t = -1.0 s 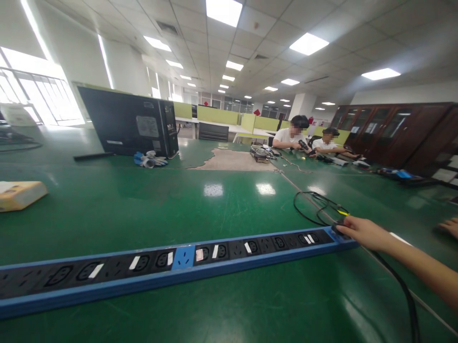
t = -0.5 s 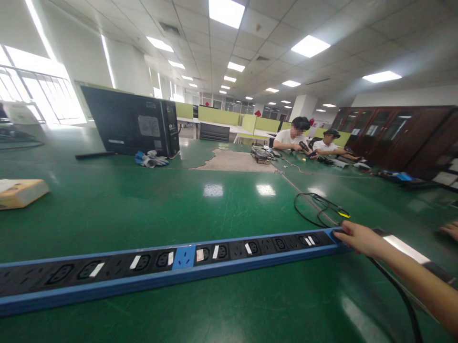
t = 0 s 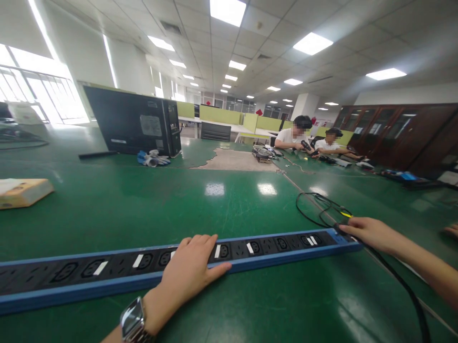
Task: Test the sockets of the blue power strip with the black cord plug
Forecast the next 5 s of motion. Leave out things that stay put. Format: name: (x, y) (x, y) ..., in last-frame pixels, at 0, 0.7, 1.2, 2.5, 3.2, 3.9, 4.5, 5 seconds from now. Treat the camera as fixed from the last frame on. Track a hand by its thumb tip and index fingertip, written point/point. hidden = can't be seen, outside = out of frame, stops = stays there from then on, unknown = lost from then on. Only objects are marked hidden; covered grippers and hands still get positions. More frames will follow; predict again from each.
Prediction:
black power cord with plug: (341, 228) (331, 234) (332, 236) (317, 228) (299, 240) (272, 236) (240, 249) (238, 252)
right hand: (337, 225)/(349, 237) (328, 232)/(340, 240) (327, 233)/(342, 239) (318, 228)/(336, 238) (297, 236)/(313, 246) (271, 233)/(290, 244) (238, 246)/(251, 253) (239, 250)/(251, 257)

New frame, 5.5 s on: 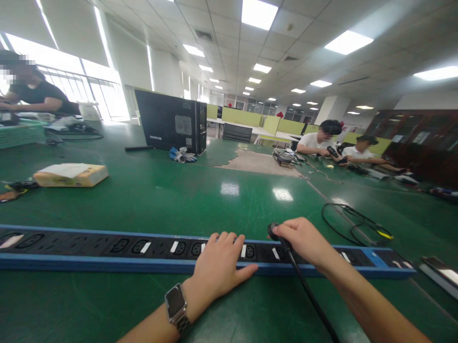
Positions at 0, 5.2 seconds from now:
black power cord with plug: (275, 232) (156, 248)
left hand: (255, 267)/(246, 241) (161, 242)/(143, 276)
right hand: (270, 230)/(283, 246) (206, 336)/(225, 321)

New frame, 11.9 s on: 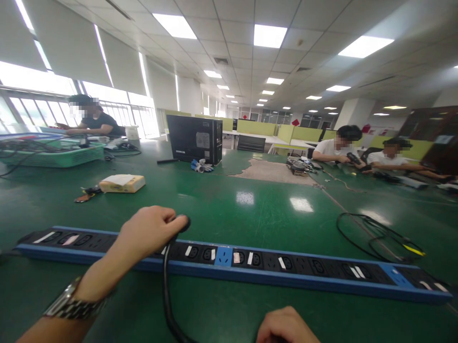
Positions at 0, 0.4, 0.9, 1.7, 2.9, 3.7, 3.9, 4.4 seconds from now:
black power cord with plug: (182, 224) (220, 253) (226, 253) (224, 256) (291, 261) (275, 256) stops
left hand: (187, 220)/(167, 237) (222, 245)/(211, 260) (228, 249)/(220, 261) (214, 268)/(223, 247) (224, 269)/(222, 244) stops
right hand: outside outside outside (225, 257)/(231, 252) (290, 254)/(288, 256) (275, 250)/(274, 254) stops

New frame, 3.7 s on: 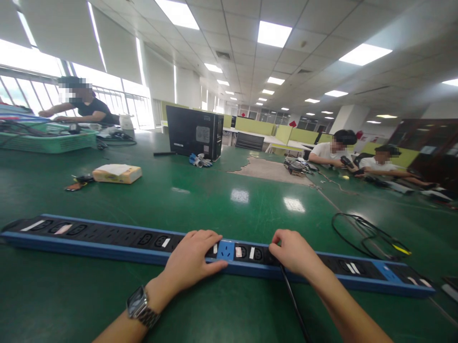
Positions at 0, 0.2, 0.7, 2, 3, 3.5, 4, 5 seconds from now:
black power cord with plug: (276, 252) (276, 253) (274, 253) (336, 261) (378, 267) (377, 265) (376, 265) (398, 267)
right hand: (275, 246)/(275, 250) (275, 244)/(274, 250) (274, 247)/(273, 251) (330, 257)/(329, 260) (377, 260)/(370, 259) (374, 257)/(370, 260) (372, 262)/(368, 262) (392, 264)/(384, 262)

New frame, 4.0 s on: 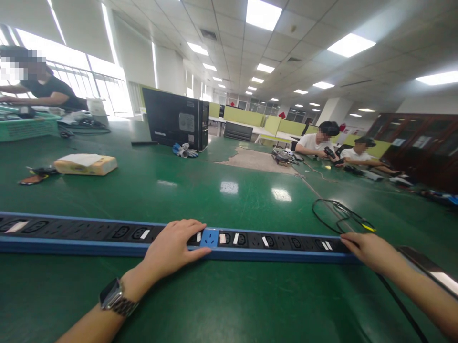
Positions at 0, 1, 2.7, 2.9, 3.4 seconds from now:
black power cord with plug: (346, 242) (363, 242) hidden (274, 231) (261, 240)
right hand: (343, 240)/(340, 240) (359, 240)/(353, 239) unknown

